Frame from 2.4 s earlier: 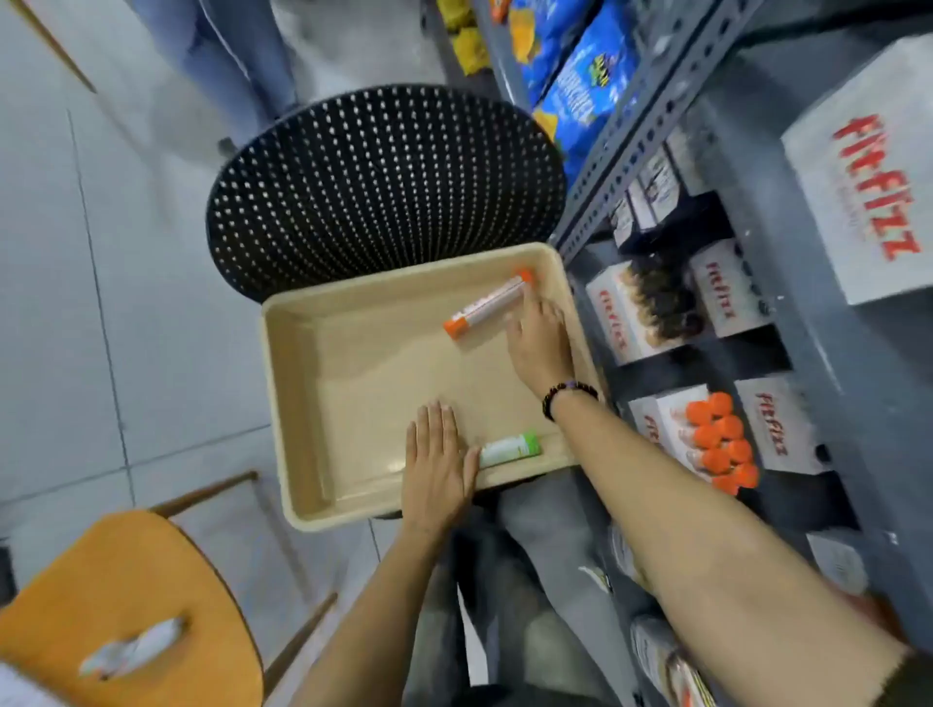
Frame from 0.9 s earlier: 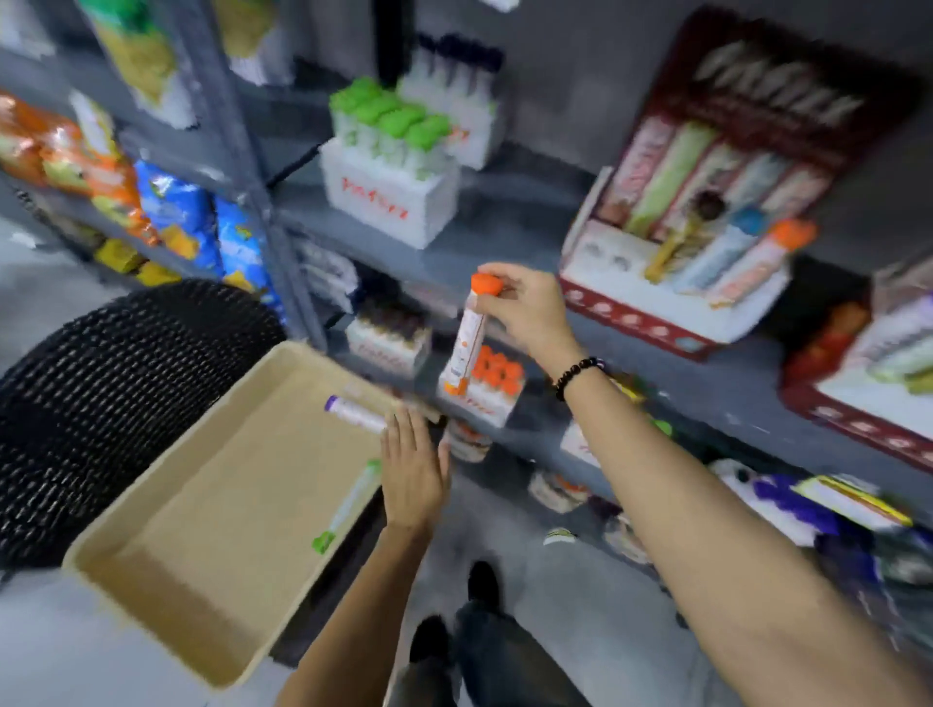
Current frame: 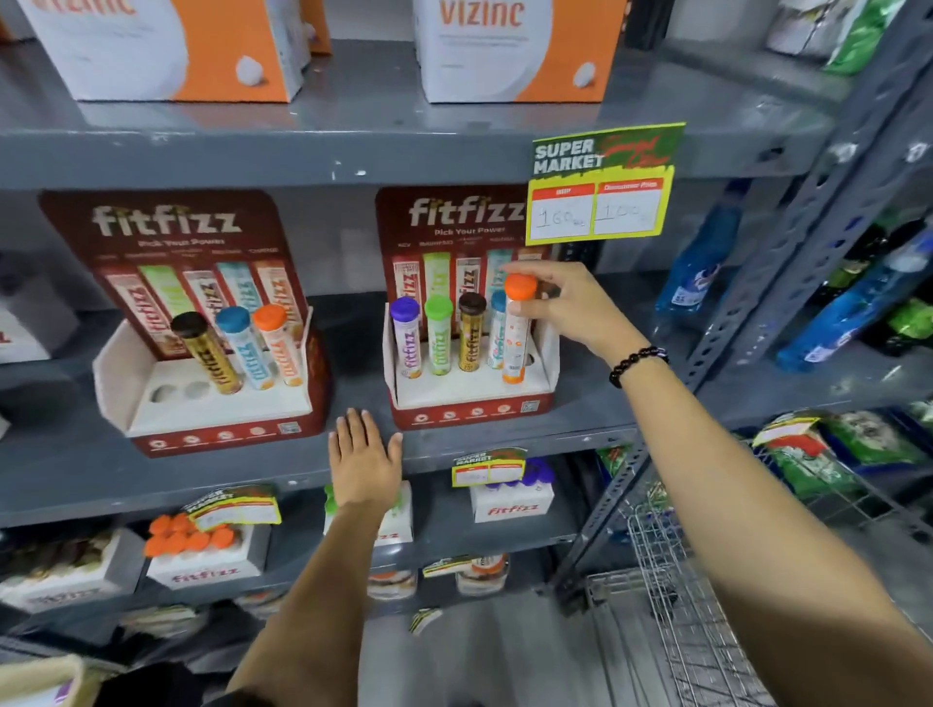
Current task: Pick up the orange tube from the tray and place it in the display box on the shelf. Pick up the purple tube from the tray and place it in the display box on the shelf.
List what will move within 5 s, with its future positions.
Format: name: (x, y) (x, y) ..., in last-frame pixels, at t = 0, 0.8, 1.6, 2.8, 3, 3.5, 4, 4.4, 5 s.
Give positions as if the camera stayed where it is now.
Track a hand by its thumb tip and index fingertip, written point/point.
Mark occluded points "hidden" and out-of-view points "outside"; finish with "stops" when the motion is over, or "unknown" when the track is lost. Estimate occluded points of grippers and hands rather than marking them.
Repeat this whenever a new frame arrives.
orange-capped tube: (516, 328) (546, 319) (533, 325) hidden hidden hidden hidden hidden (267, 349)
purple-capped tube: (39, 697) (39, 697) (39, 697) (39, 697) (39, 697) (10, 697) outside outside (102, 356)
left hand: (395, 433)/(360, 410) (396, 433)/(362, 409) (396, 432)/(363, 407) outside outside outside outside outside (110, 456)/(79, 436)
right hand: (511, 307)/(504, 269) (554, 292)/(538, 287) (535, 316)/(525, 295) outside outside outside outside outside (69, 329)/(79, 298)

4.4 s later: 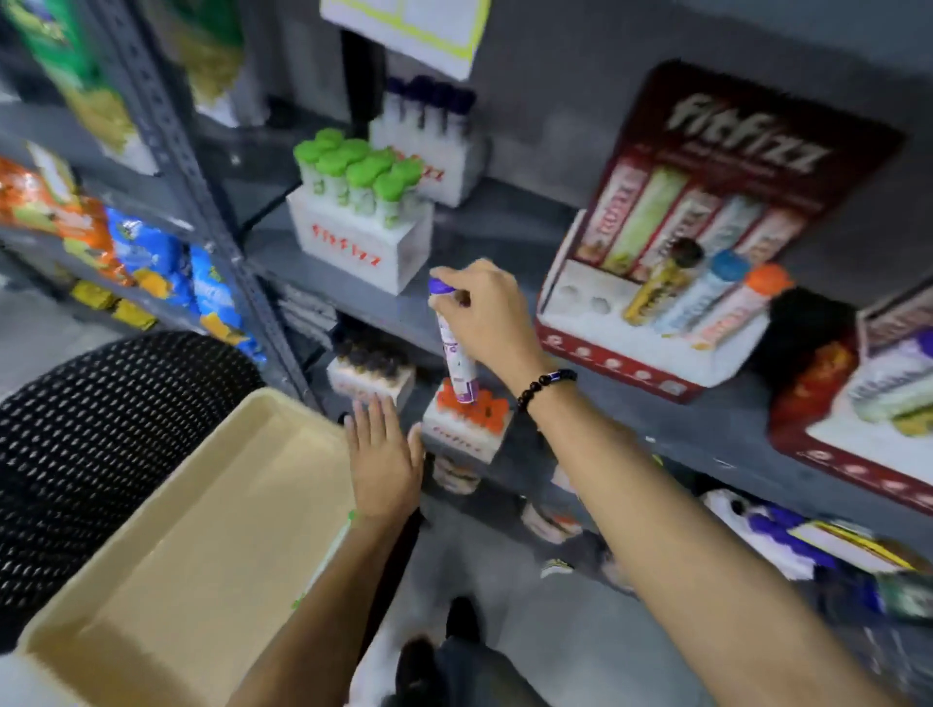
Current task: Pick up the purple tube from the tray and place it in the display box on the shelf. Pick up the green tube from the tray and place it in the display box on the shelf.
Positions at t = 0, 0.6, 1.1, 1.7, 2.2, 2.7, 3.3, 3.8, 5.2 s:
purple-capped tube: (453, 343) (625, 253) (620, 238) (600, 248) stops
green-capped tube: (327, 558) hidden hidden hidden hidden hidden (332, 547) (324, 538) (668, 244)
left hand: (415, 424)/(388, 412) (512, 327)/(486, 294) (516, 330)/(489, 295) (518, 331)/(489, 294) (515, 329)/(488, 294) (336, 463)/(321, 476) (321, 574)/(275, 577) (319, 573)/(277, 578) (513, 350)/(500, 311)
right hand: (438, 297)/(433, 283) (623, 216)/(631, 185) (651, 224)/(624, 198) (604, 234)/(606, 202) (580, 214)/(606, 167) (365, 352)/(346, 337) (357, 514)/(338, 507) (348, 518)/(340, 513) (690, 247)/(664, 213)

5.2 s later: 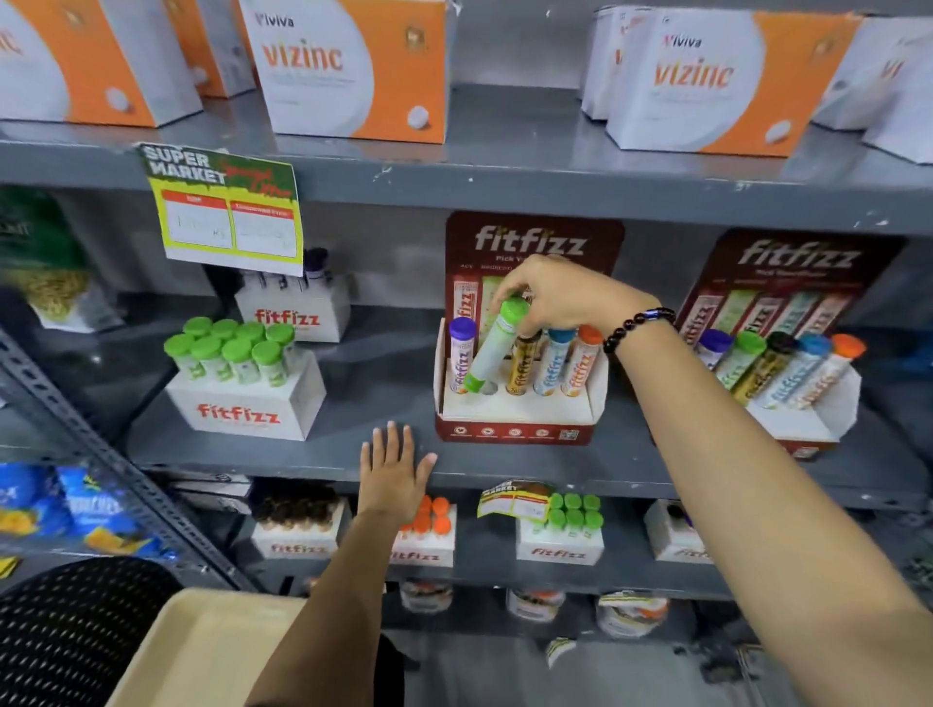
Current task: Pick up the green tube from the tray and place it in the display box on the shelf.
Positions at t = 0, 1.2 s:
right hand: (519, 334)/(491, 315) (479, 330)/(483, 310)

